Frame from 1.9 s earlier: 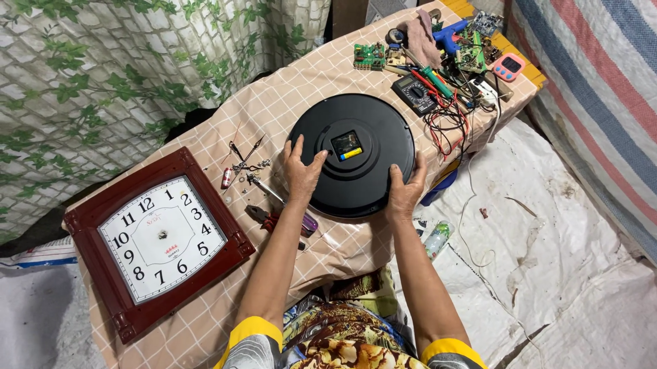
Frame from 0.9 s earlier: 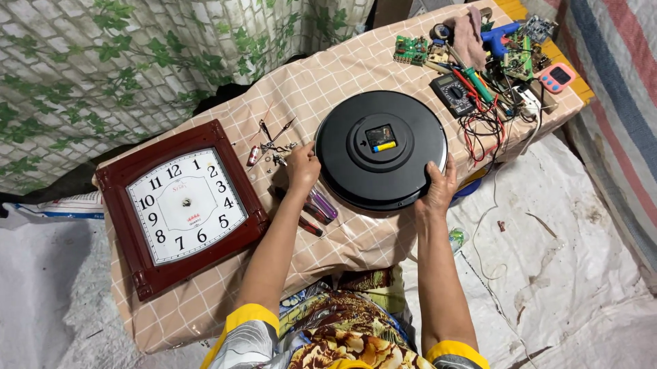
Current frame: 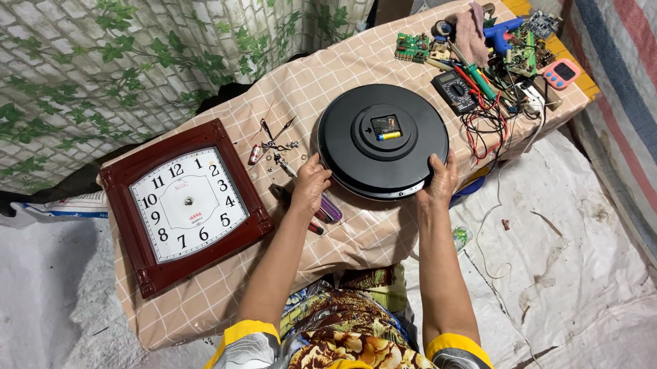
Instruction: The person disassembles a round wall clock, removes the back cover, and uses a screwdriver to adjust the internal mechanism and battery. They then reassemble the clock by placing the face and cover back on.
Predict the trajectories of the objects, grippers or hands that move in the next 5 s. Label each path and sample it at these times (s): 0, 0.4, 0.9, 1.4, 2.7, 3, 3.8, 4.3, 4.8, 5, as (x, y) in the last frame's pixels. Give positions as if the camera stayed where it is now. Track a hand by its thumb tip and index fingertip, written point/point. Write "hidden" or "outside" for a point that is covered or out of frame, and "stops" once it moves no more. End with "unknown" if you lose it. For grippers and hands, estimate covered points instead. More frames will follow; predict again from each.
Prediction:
round wall clock body with white dial and black back: (383, 138) (380, 137) (378, 135) (383, 133) (389, 127) (395, 137) (363, 146) (372, 132) (308, 134) (300, 153)
left hand: (331, 172)/(314, 154) (331, 170)/(318, 147) (326, 168)/(314, 146) (324, 167)/(312, 149) (321, 170)/(310, 159) (319, 159)/(316, 150) (291, 163)/(278, 148) (355, 169)/(342, 137) (270, 166)/(300, 142) (284, 177)/(296, 157)
right hand: (431, 153)/(450, 145) (431, 150)/(447, 143) (439, 156)/(442, 151) (444, 155)/(446, 150) (437, 147)/(442, 145) (442, 157)/(452, 152) (409, 174)/(422, 166) (388, 185)/(417, 175) (317, 204)/(313, 193) (301, 215)/(288, 207)

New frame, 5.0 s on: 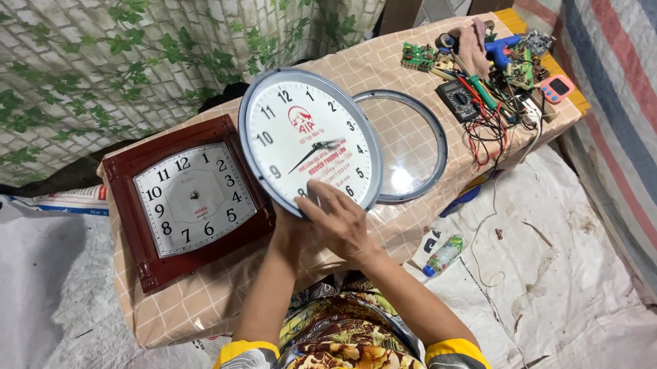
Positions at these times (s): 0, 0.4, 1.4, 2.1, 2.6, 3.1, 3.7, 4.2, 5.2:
round wall clock body with white dial and black back: (311, 146) (315, 151) (456, 178) (528, 203) (530, 209) (526, 211) (513, 212) (493, 201) (387, 135)
round glass clock cover with grey rim: (391, 147) (391, 147) (391, 147) (390, 144) (395, 145) (394, 146) (384, 147) (327, 122) (156, 187)
left hand: (294, 169)/(305, 150) (290, 174)/(298, 163) (334, 157)/(320, 141) (322, 145)/(321, 148) (333, 141)/(337, 139) (336, 132)/(341, 136) (341, 143)/(335, 139) (287, 118)/(283, 112) (94, 220)/(99, 214)
right hand: (311, 206)/(299, 197) (298, 230)/(295, 210) (486, 228)/(495, 220) (540, 265)/(556, 247) (540, 270)/(555, 256) (537, 272)/(552, 258) (526, 270)/(542, 256) (511, 257)/(523, 243) (411, 165)/(430, 158)

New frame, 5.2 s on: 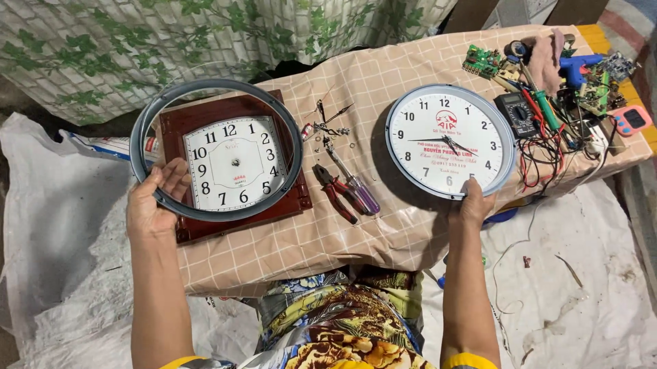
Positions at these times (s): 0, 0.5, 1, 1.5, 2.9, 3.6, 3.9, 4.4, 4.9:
round glass clock cover with grey rim: (217, 150) (228, 155) (227, 155) (229, 156) stops
left hand: (156, 169)/(161, 164) (174, 175)/(177, 172) (175, 176)/(163, 173) (178, 176)/(166, 181) (283, 165)/(275, 149) (403, 150)/(394, 128) (409, 150)/(394, 129) (405, 154)/(393, 132) (406, 155)/(393, 132)
right hand: (469, 177)/(490, 174) (472, 180)/(504, 182) (478, 193)/(498, 195) (477, 211)/(497, 206) (463, 189)/(466, 184) (389, 221)/(394, 206) (425, 210)/(427, 199) (463, 143)/(463, 135) (457, 140)/(457, 137)

